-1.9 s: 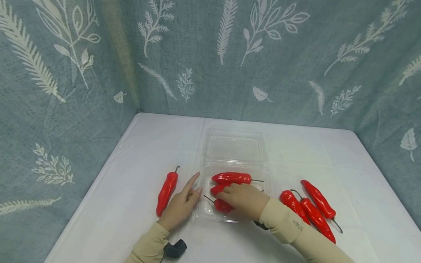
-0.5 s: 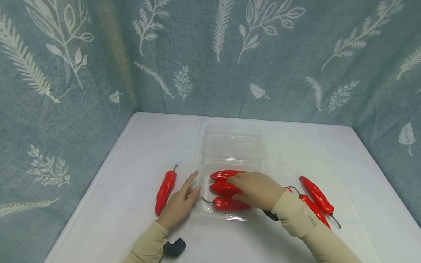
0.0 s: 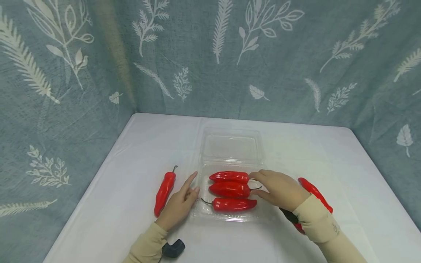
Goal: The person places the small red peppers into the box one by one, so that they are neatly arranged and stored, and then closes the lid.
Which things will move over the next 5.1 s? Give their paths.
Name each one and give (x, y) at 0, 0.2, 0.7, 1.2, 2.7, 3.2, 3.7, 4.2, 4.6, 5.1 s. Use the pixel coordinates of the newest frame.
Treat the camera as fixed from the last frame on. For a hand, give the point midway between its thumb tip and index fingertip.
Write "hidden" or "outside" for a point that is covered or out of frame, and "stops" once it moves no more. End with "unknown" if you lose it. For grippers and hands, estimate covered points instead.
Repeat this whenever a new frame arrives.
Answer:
red pepper: (316, 194) (316, 194) (316, 194) (316, 194) (317, 190) (311, 180) (292, 169) (265, 165) (242, 170) (228, 173)
right hand: (242, 185) (252, 182) (286, 183) (301, 188) (300, 186) (294, 177) (278, 169) (252, 168) (231, 171) (218, 174)

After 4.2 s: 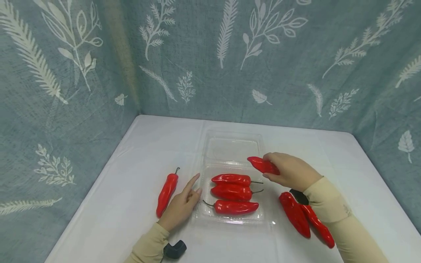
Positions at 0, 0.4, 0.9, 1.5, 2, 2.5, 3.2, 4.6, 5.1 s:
red pepper: (267, 167) (244, 172) (230, 174) (228, 175) (229, 176) (232, 174) stops
right hand: (254, 170) (233, 173) (220, 176) (217, 175) (217, 176) (232, 171) (266, 182) (297, 209) (298, 209)

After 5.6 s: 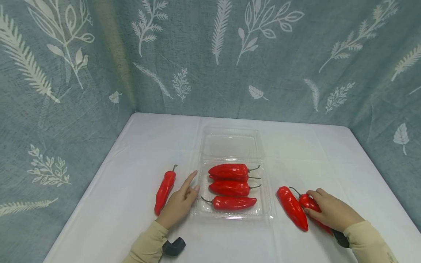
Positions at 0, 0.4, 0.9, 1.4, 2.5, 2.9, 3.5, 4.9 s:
red pepper: (315, 213) (318, 209) (319, 199) (305, 182) (245, 177) (234, 180) (231, 185) (231, 188)
right hand: (294, 203) (298, 201) (300, 191) (286, 176) (228, 175) (218, 179) (214, 183) (215, 187)

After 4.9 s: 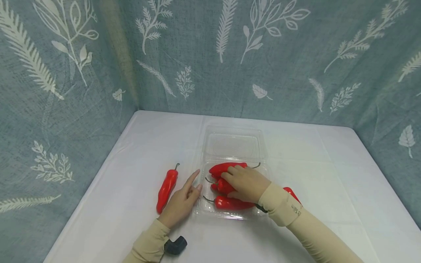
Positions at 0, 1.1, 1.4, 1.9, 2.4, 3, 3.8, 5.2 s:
red pepper: (234, 188) (248, 191) stops
red pepper: (292, 197) (292, 197) (292, 197) (295, 206) (295, 205) (296, 182) (238, 173) (251, 177)
right hand: (217, 186) (267, 179) (278, 193) (275, 198) (275, 197) (274, 175) (221, 173) (261, 163)

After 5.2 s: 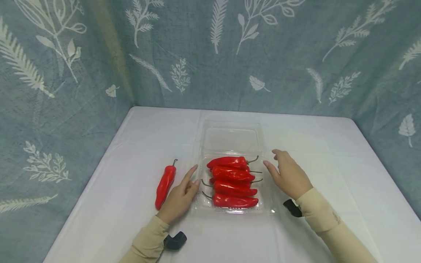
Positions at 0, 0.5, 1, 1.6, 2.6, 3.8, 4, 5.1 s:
red pepper: (165, 186) (165, 186) (165, 186) (166, 184) (166, 186) (209, 163) (224, 165) (249, 191)
left hand: (192, 173) (197, 173) (202, 168) (166, 173) (163, 174) (207, 161) (222, 164) (248, 189)
right hand: (259, 157) (261, 163) (267, 158) stops

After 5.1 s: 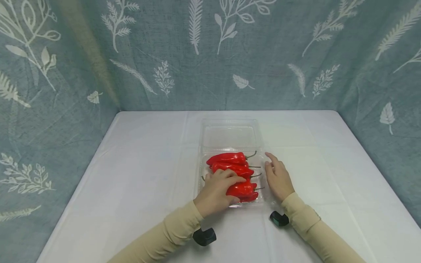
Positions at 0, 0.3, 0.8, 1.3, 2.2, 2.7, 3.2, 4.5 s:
red pepper: (236, 189) (235, 190) (235, 192) (224, 192) stops
clear plastic clamshell box: (231, 163) (231, 163) (231, 163) (231, 163) (227, 164) (228, 162) (229, 157) (229, 174)
left hand: (234, 188) (234, 189) (235, 191) (211, 165) (188, 137) (188, 132) (186, 124) (185, 182)
right hand: (256, 156) (256, 156) (256, 156) (256, 154) (246, 138) (248, 134) (254, 129) (263, 186)

